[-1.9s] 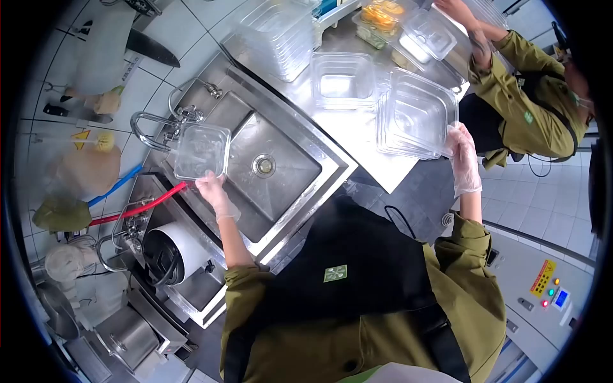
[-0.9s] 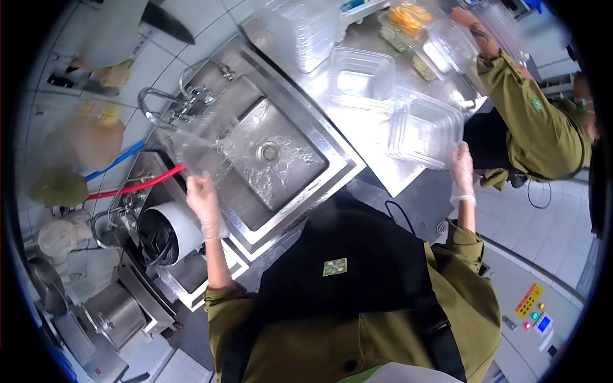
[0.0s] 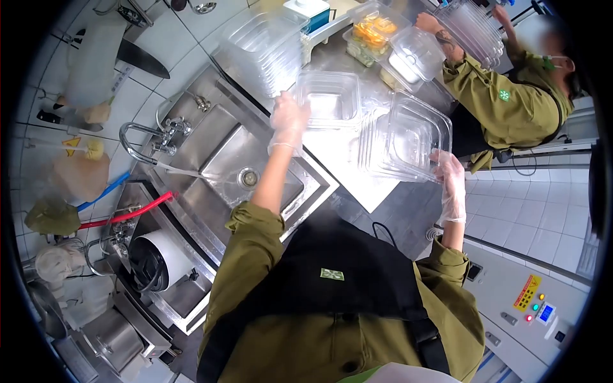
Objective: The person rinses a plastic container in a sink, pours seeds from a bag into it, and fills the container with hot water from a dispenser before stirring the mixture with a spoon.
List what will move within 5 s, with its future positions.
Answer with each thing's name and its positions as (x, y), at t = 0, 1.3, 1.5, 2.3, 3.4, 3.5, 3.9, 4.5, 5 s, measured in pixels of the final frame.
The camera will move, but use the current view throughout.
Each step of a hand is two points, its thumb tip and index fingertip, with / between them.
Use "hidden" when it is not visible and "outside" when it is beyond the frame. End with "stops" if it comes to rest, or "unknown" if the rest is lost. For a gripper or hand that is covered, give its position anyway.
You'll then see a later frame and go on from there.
clear plastic container: (329, 99) (182, 159) (191, 177) (218, 148) hidden hidden hidden hidden hidden
clear plastic container: hidden (320, 104) (320, 104) (320, 104) (262, 146) (222, 164) (199, 178) (184, 196) (175, 214)
left hand: (309, 99)/(290, 95) (190, 185)/(184, 186) (191, 202)/(179, 198) (191, 177)/(176, 169) (243, 163)/(242, 153) (212, 182)/(208, 171) (214, 202)/(207, 195) (185, 216)/(183, 190) (179, 244)/(176, 225)
right hand: (443, 153)/(435, 153) (431, 153)/(435, 149) (430, 154)/(434, 148) (431, 156)/(440, 146) (440, 157)/(442, 150) (441, 156)/(443, 150) (439, 158)/(445, 151) (238, 139)/(230, 132) (177, 117)/(179, 115)

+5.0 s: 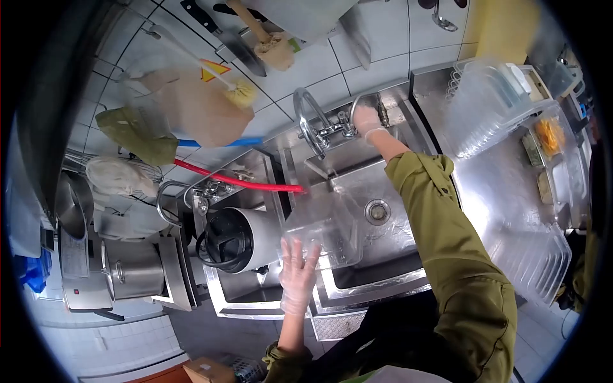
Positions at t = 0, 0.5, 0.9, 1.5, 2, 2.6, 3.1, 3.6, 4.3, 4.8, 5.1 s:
clear plastic container: (324, 230) (278, 242) (357, 212) (376, 209) (573, 226) hidden hidden hidden hidden hidden hidden
stack of clear plastic containers: (532, 263) (532, 263) (532, 263) (532, 255) (509, 224) (531, 221) (530, 215) (519, 228) (387, 205) (374, 192) (367, 188)
left hand: (301, 259)/(317, 243) (254, 281)/(231, 278) (323, 235)/(333, 213) (337, 229)/(332, 205) (560, 229)/(547, 180) (527, 203)/(516, 208) (512, 189)/(495, 190) (487, 215)/(485, 208) (338, 233)/(276, 190) (348, 215)/(265, 186) (345, 221)/(269, 179)
right hand: (354, 115)/(355, 113) (416, 220)/(413, 211) (541, 291)/(543, 276) (548, 274)/(537, 263) (535, 238)/(518, 228) (566, 253)/(548, 234) (556, 250)/(546, 242) (541, 266)/(543, 239) (435, 216)/(432, 182) (424, 197)/(417, 159) (423, 194)/(415, 155)

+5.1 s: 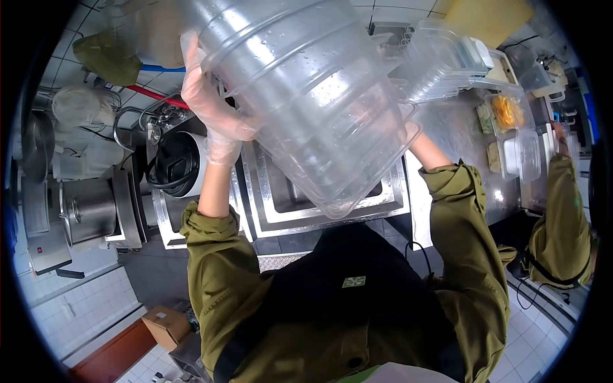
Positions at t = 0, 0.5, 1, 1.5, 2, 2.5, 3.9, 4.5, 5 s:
clear plastic container: hidden hidden hidden hidden (485, 144) (271, 118) (475, 269) hidden hidden
stack of clear plastic containers: (302, 96) (337, 124) (455, 163) (477, 142) (474, 152) (474, 152) (474, 152) hidden hidden
left hand: (269, 94)/(213, 49) (287, 124)/(283, 110) (435, 155)/(437, 154) (454, 125)/(454, 129) (432, 150)/(426, 99) (244, 152)/(237, 128) (477, 268)/(468, 269) (579, 209)/(580, 205) (570, 188)/(570, 184)
right hand: (355, 109)/(351, 75) (410, 136)/(401, 98) (494, 195)/(484, 181) (508, 176)/(515, 153) (494, 179)/(501, 156) (415, 249)/(454, 232) (526, 319)/(525, 313) (571, 256)/(570, 252) unknown

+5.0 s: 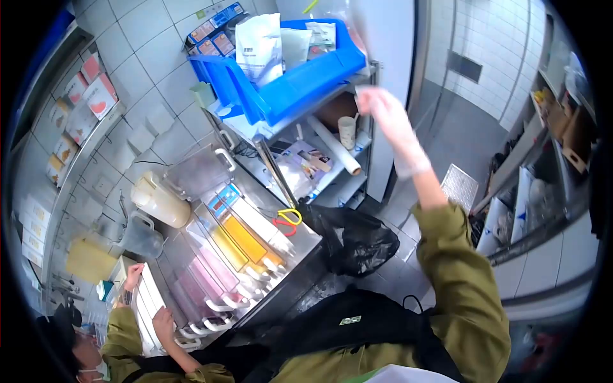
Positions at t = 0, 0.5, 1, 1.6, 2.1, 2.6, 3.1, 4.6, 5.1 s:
clear plastic container: hidden hidden hidden (400, 292) (407, 287) (408, 304) (385, 359) outside (144, 381)
white and green bag of seeds: (296, 46) (285, 45) (278, 43) (265, 61) (273, 49) (277, 50) (289, 28) hidden outside
left hand: (172, 316)/(171, 312) (169, 298)/(168, 299) (179, 233)/(178, 236) (230, 197)/(229, 200) (251, 200)/(249, 202) (283, 245)/(281, 244) (384, 358)/(382, 358) outside outside
right hand: (371, 95)/(361, 95) (289, 32)/(292, 37) (283, 57)/(278, 64) (267, 79)/(263, 59) (286, 54)/(283, 56) (286, 53)/(284, 55) (293, 34)/(297, 36) unknown

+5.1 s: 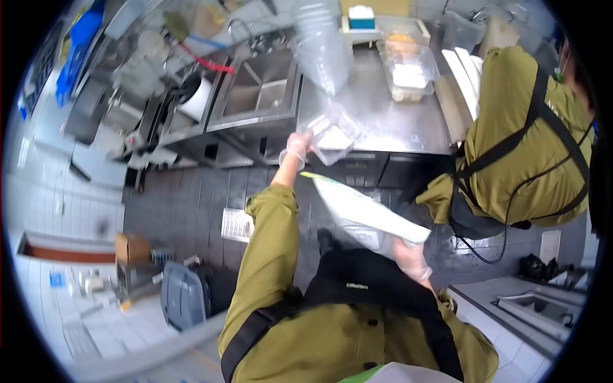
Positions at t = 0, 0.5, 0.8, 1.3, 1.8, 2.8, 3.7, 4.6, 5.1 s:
clear plastic container: (331, 133) (323, 100) stops
white and green bag of seeds: (366, 213) (371, 133) (376, 110) (359, 88) (362, 100) (353, 105) (355, 111) (362, 112) (360, 105)
left hand: (311, 130)/(309, 142) (157, 163)/(151, 169) (130, 133)/(131, 141) (355, 92)/(356, 98) (355, 102)/(357, 107) (333, 107)/(335, 107) (332, 111)/(340, 113) (344, 104)/(341, 109) (344, 93)/(336, 98)
right hand: (393, 234)/(391, 221) (382, 145)/(392, 142) (379, 124)/(385, 124) (340, 120)/(361, 101) (360, 109)/(363, 110) (330, 104)/(334, 104) (332, 109)/(336, 113) (378, 115)/(377, 117) (376, 118)/(384, 119)

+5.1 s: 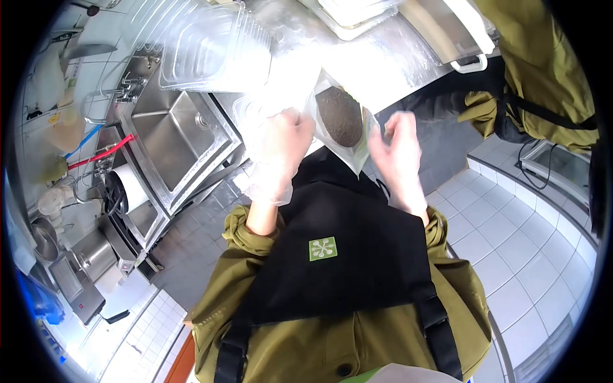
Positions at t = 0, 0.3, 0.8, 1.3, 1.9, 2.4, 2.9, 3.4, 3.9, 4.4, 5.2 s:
white and green bag of seeds: (340, 120) (346, 128) (357, 125) (361, 167) (323, 143) (323, 143) (318, 152) (339, 147) (365, 142) (389, 92) (372, 98)
left hand: (304, 116)/(296, 128) (325, 111)/(314, 127) (306, 137)/(302, 137) (353, 160)/(357, 115) (369, 165)/(379, 135) (369, 165)/(377, 140) (361, 168)/(369, 146) (346, 156)/(353, 138) (364, 146)/(368, 131) (365, 109)/(360, 77) (343, 50)/(347, 42)
right hand: (377, 132)/(390, 131) (363, 168)/(367, 169) (412, 134)/(407, 139) (403, 206)/(416, 177) (277, 115)/(287, 120) (282, 118)/(292, 119) (273, 135)/(284, 135) (352, 151)/(368, 142) (392, 132)/(398, 127) (448, 105)/(438, 106) (409, 143)/(417, 135)

